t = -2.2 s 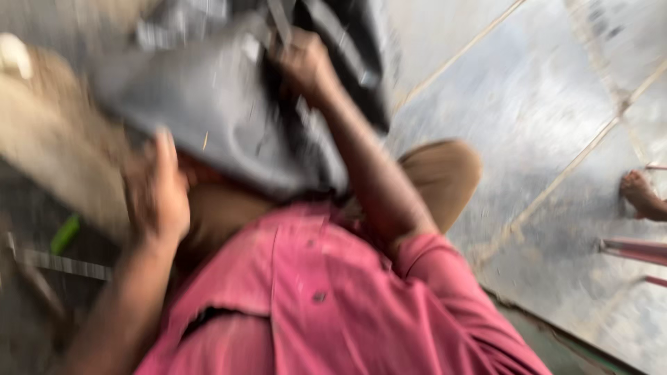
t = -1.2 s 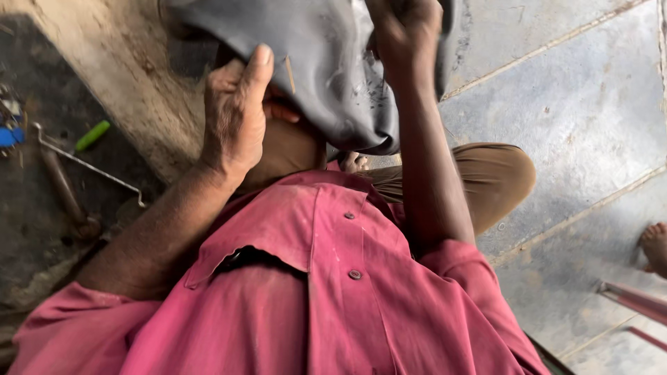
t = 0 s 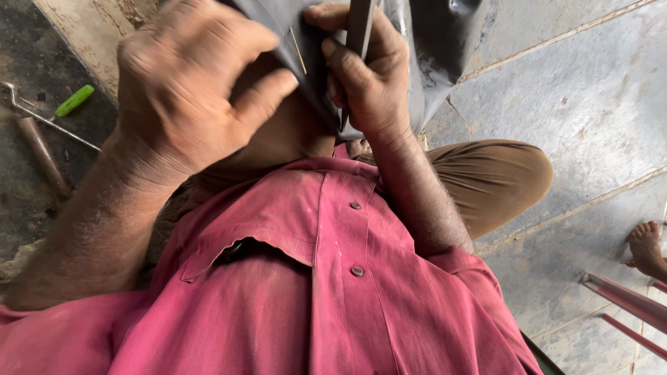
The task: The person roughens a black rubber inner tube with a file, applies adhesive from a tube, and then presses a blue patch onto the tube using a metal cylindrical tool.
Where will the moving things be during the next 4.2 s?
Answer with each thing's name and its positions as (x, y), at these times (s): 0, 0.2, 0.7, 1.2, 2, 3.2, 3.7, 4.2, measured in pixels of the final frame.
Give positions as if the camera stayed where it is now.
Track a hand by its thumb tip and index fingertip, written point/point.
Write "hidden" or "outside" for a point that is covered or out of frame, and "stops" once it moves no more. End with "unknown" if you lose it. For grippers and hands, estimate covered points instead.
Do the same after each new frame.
black rubber inner tube: (313, 47) (319, 57) (315, 69) (310, 74) (327, 75) (355, 57) (358, 46) (372, 58)
flat metal file: (357, 36) (359, 42) (353, 51) (352, 54) (366, 51) (380, 82) (358, 93) (348, 74)
small thin wooden stick: (298, 50) (307, 62) (293, 37) hidden hidden hidden hidden hidden
left hand: (280, 73)/(248, 49) (287, 64)/(290, 34) (240, 39)/(250, 45) (32, 86)/(23, 96) (310, 59)/(282, 42) (317, 78)/(298, 35) (324, 61)/(300, 22) (321, 64)/(303, 46)
right hand: (330, 44)/(323, 20) (334, 44)/(327, 26) (329, 46)/(325, 32) (329, 51)/(329, 38) (347, 46)/(353, 45) (398, 167)/(408, 114) (394, 183)/(396, 129) (385, 161)/(393, 109)

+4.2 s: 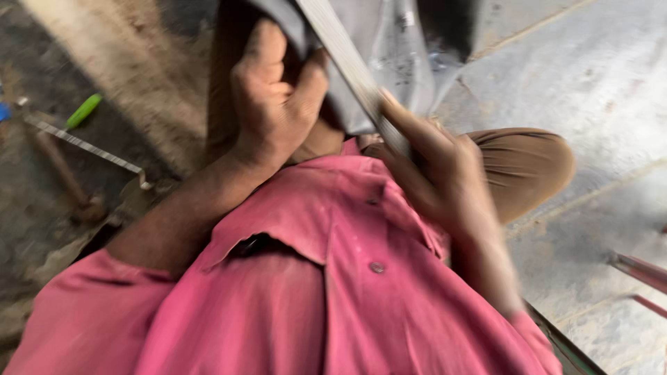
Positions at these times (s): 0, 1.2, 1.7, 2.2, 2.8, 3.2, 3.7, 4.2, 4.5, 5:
black rubber inner tube: (370, 47) (370, 43) (375, 36) (373, 28) (372, 32) (379, 34) (368, 38) (373, 38) (370, 25) (372, 46)
flat metal file: (346, 65) (358, 71) (345, 44) (346, 28) (376, 62) (372, 52) (365, 83) (346, 55) (375, 73) (353, 79)
left hand: (320, 57)/(301, 40) (317, 55)/(305, 29) (321, 50)/(301, 48) (320, 50)/(307, 46) (317, 48)/(303, 56) (325, 46)/(301, 60) (322, 47)/(305, 43) (321, 45)/(303, 48) (318, 45)/(292, 60) (332, 49)/(310, 67)
right hand: (389, 150)/(393, 97) (389, 157)/(389, 94) (380, 135)/(387, 80) (369, 110)/(378, 50) (398, 145)/(398, 85) (395, 133)/(397, 83) (402, 172)/(401, 116) (370, 137)/(372, 77) (395, 155)/(399, 93) (388, 156)/(394, 108)

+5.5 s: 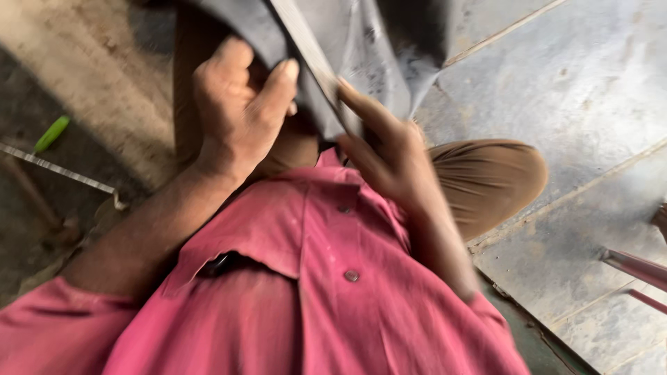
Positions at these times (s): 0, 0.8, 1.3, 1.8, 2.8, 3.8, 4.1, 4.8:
black rubber inner tube: (339, 50) (341, 54) (338, 32) (332, 25) (334, 38) (343, 39) (338, 49) (353, 43)
flat metal file: (313, 57) (324, 68) (311, 39) (316, 31) (329, 76) (307, 47) (315, 78) (334, 57)
left hand: (289, 61)/(272, 76) (291, 59)/(273, 64) (287, 68)/(274, 52) (282, 67)/(254, 29) (288, 60)/(263, 44) (292, 65)/(270, 46) (293, 63)/(263, 63) (286, 67)/(261, 51)
right hand: (341, 136)/(345, 76) (349, 137)/(348, 83) (345, 117)/(347, 57) (353, 110)/(349, 49) (374, 149)/(368, 98) (355, 130)/(353, 78) (371, 162)/(365, 108) (391, 156)/(388, 107)

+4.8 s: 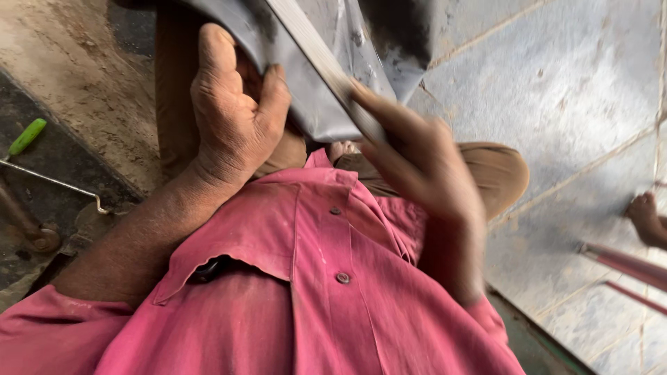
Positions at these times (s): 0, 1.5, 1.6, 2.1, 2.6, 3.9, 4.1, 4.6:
black rubber inner tube: (339, 47) (325, 37) (331, 36) (331, 40) (324, 32) (329, 50) (331, 51) (337, 54)
flat metal file: (321, 60) (297, 56) (301, 43) (315, 54) (323, 79) (317, 95) (293, 53) (307, 60)
left hand: (273, 70)/(249, 54) (281, 68)/(258, 60) (284, 67)/(257, 62) (278, 66)/(252, 66) (283, 68)/(254, 62) (278, 63)/(262, 67) (277, 62)/(262, 71) (278, 67)/(255, 67)
right hand: (378, 157)/(375, 109) (343, 144)/(339, 88) (342, 129)/(341, 72) (370, 163)/(367, 111) (357, 159)/(352, 105) (355, 164)/(349, 117) (337, 136)/(336, 82) (344, 136)/(341, 81)

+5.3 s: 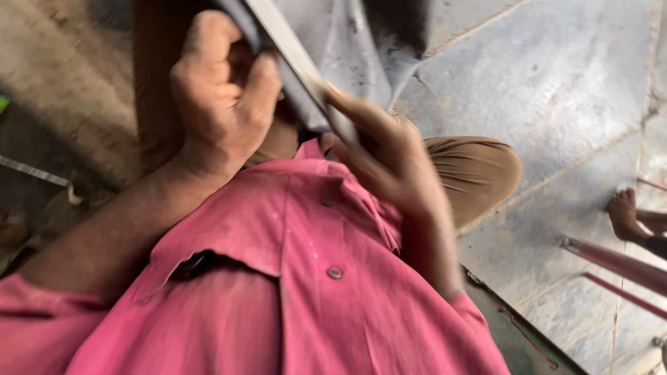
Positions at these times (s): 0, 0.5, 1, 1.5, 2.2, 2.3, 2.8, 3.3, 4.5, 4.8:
flat metal file: (297, 60) (294, 43) (303, 46) (316, 50) (299, 61) (302, 44) (305, 49) (322, 56) (302, 42) (306, 69)
left hand: (270, 45)/(252, 48) (266, 49)/(252, 42) (266, 53)/(252, 42) (267, 49)/(247, 47) (269, 49)/(252, 45) (273, 46)/(248, 41) (268, 47)/(236, 36) (265, 46)/(234, 23) (265, 48)/(239, 13) (267, 46)/(240, 19)
right hand: (338, 146)/(334, 89) (322, 118)/(319, 54) (334, 122)/(330, 65) (337, 121)/(334, 58) (327, 132)/(326, 74) (317, 112)/(316, 46) (341, 130)/(336, 73) (370, 158)/(365, 105) (328, 112)/(328, 52) (350, 159)/(349, 104)

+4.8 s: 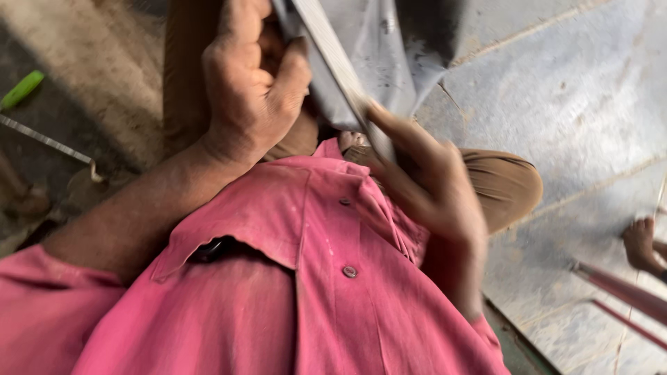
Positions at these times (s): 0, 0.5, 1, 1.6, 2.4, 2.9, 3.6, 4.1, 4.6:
black rubber inner tube: (365, 47) (369, 46) (372, 41) (377, 45) (375, 35) (339, 65) (380, 50) (378, 40) (377, 46)
flat metal file: (338, 68) (338, 58) (335, 44) (355, 57) (348, 43) (360, 53) (344, 58) (341, 42) (346, 51)
left hand: (302, 41)/(279, 12) (305, 37)/(293, 17) (307, 42)/(293, 13) (303, 42)/(289, 10) (311, 38)/(294, 4) (300, 46)/outside (304, 43)/(295, 42) (308, 42)/(295, 27) (302, 45)/(293, 18)
right hand: (372, 162)/(377, 106) (360, 140)/(365, 86) (361, 123)/(367, 69) (378, 138)/(382, 84) (360, 102)/(366, 44) (378, 116)/(383, 59) (360, 123)/(365, 66) (353, 106)/(361, 45) (359, 116)/(365, 59)

